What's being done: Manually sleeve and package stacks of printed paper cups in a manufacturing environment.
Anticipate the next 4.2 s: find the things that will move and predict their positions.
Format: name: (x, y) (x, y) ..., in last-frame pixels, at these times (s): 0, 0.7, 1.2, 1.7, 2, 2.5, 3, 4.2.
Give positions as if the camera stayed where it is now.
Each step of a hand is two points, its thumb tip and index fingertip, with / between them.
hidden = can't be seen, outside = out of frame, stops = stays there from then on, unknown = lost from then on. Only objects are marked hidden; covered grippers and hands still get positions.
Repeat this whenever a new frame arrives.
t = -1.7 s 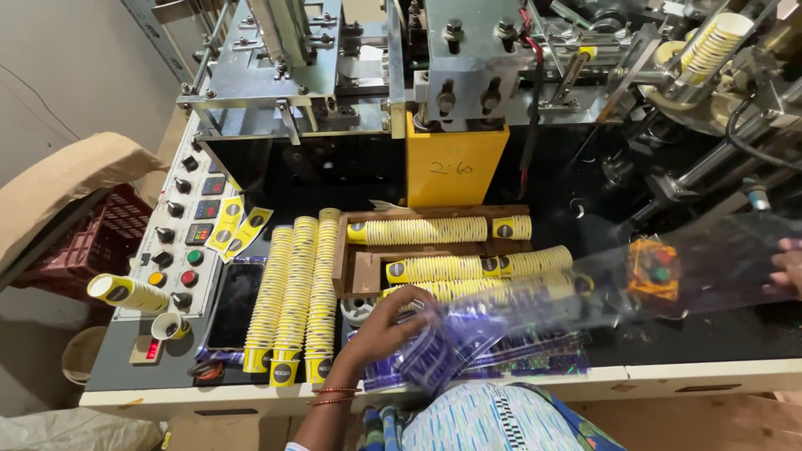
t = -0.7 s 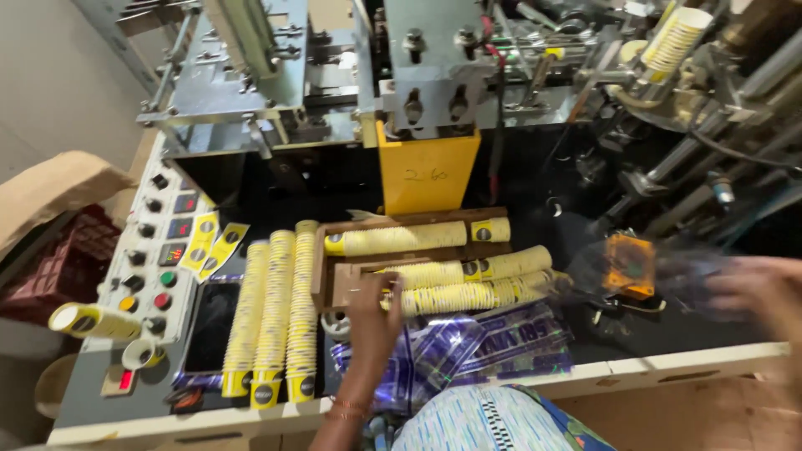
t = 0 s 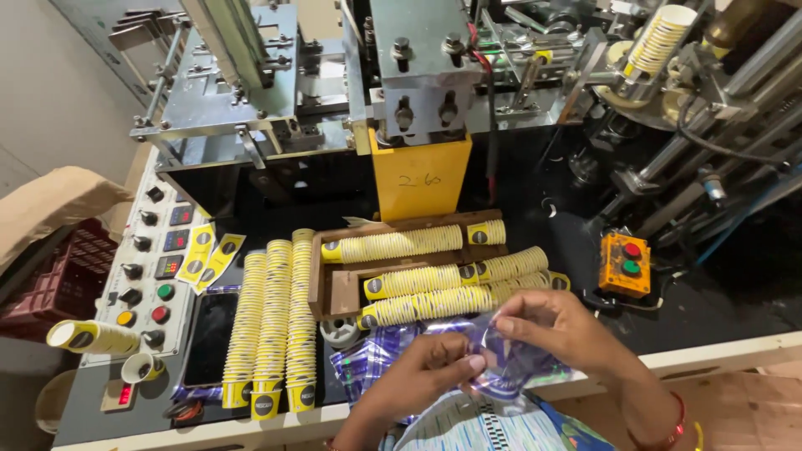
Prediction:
clear plastic sleeve with purple print: (514, 357) (492, 361) (500, 336) (575, 289) (567, 323) (473, 342) (448, 333) (437, 301)
left hand: (479, 362)/(489, 366) (483, 353)/(467, 370) (509, 381)/(502, 334) (416, 321)/(424, 321) (431, 323)/(418, 342) (465, 334)/(443, 341) (439, 315)/(444, 299) (429, 283)/(417, 227)
right hand: (504, 327)/(491, 316) (495, 331)/(494, 324) (509, 297)/(509, 268) (767, 278)/(755, 281) (689, 292)/(707, 271) (487, 322)/(490, 319) (454, 313)/(462, 316) (440, 279)/(444, 271)

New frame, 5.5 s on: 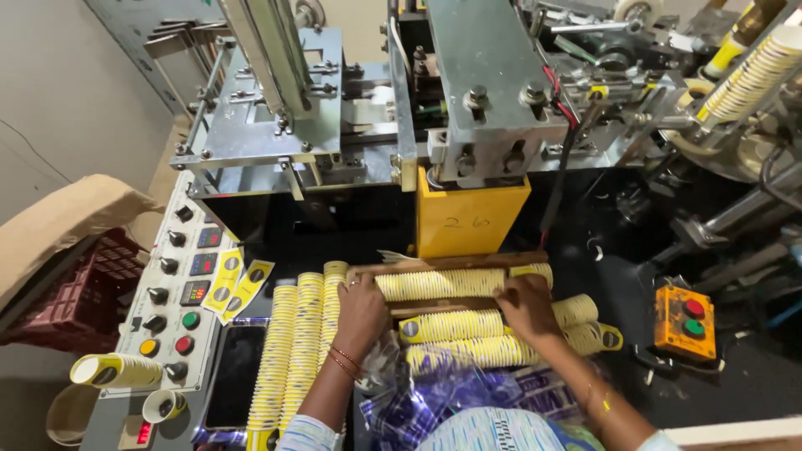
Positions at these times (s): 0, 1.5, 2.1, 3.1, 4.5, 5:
clear plastic sleeve with purple print: (451, 376) (481, 379) outside (672, 389) outside outside
long stack of yellow paper cups: (432, 284) (482, 381) outside (690, 393) outside outside
left hand: (379, 305)/(375, 302) outside outside (482, 398)/(485, 386) outside outside
right hand: (498, 295)/(508, 291) outside/(526, 411) (555, 429)/(543, 420) (513, 445)/(504, 426) outside (493, 285)/(496, 289)

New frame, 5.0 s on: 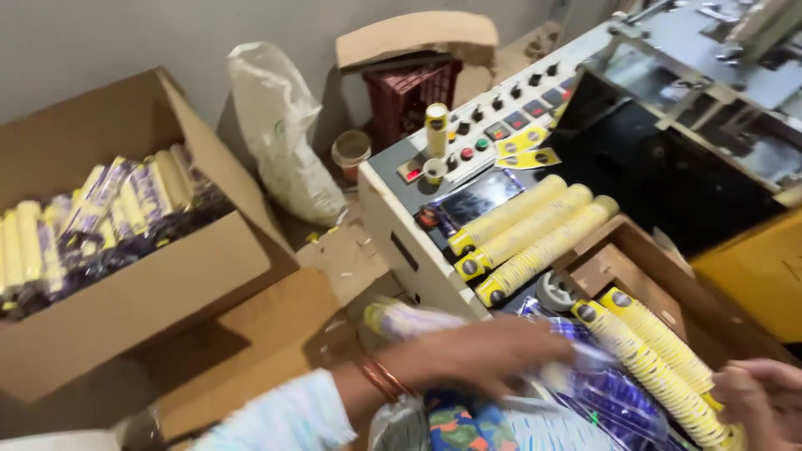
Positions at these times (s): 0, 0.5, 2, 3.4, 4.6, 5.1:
long stack of yellow paper cups: (652, 373) (652, 373) (784, 411) outside (740, 310) (709, 301)
short stack of yellow paper cups: outside outside outside outside (676, 247) (654, 248)
left hand: (517, 398)/(552, 364) (308, 241)/(313, 236) (638, 348)/(679, 342) (699, 316)/(758, 307) (795, 375)/outside (666, 348)/(679, 340)

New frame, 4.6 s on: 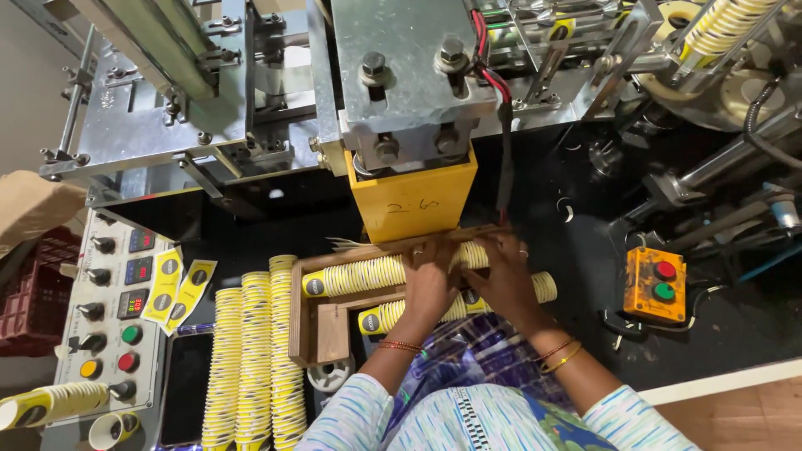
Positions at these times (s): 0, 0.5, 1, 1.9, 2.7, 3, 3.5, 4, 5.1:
long stack of yellow paper cups: (399, 271) (385, 280) stops
clear plastic sleeve with purple print: hidden (440, 357) (424, 379) (445, 376) (420, 412) (438, 400) (609, 338) outside outside
left hand: (460, 272)/(456, 243) (400, 356)/(399, 340) (374, 405)/(365, 395) (352, 424)/(349, 416) (413, 433)/(381, 438) (376, 425)/(363, 438) (350, 436)/(318, 427) (440, 429)/(444, 419) outside/(453, 429)
right hand: (468, 271)/(477, 238) (475, 331)/(483, 318) (473, 352)/(475, 343) (561, 326)/(564, 320) (439, 403)/(438, 388) (502, 354)/(497, 348) (741, 323)/(741, 315) outside (469, 443)/(473, 432)

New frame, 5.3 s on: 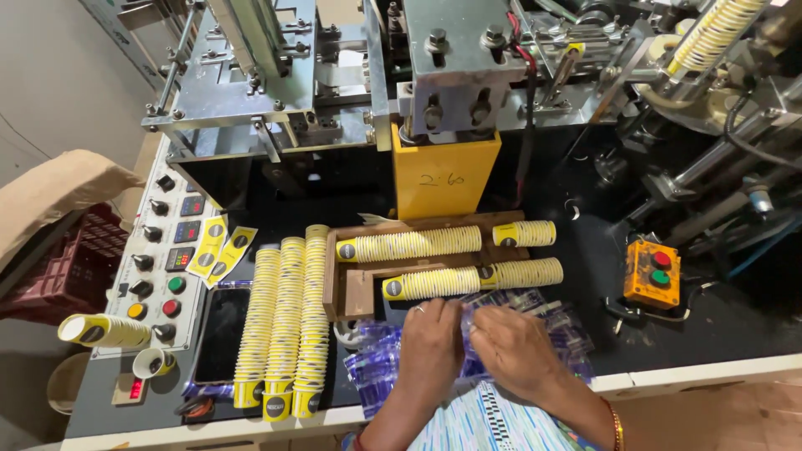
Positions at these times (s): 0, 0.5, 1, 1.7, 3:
long stack of yellow paper cups: (411, 244) (410, 233) (460, 272) (504, 315) (487, 359)
short stack of yellow paper cups: (353, 249) hidden hidden (448, 214) hidden
clear plastic sleeve with purple print: (466, 338) (429, 279) (414, 263) (463, 196) (483, 357)
left hand: (457, 323)/(461, 307) (368, 253)/(368, 254) (399, 251)/(398, 249) (431, 166)/(436, 137) (537, 367)/(524, 355)
right hand: (477, 337)/(485, 336) (471, 239)/(481, 236) (469, 275)/(467, 245) (489, 292)/(469, 220) (547, 406)/(543, 379)

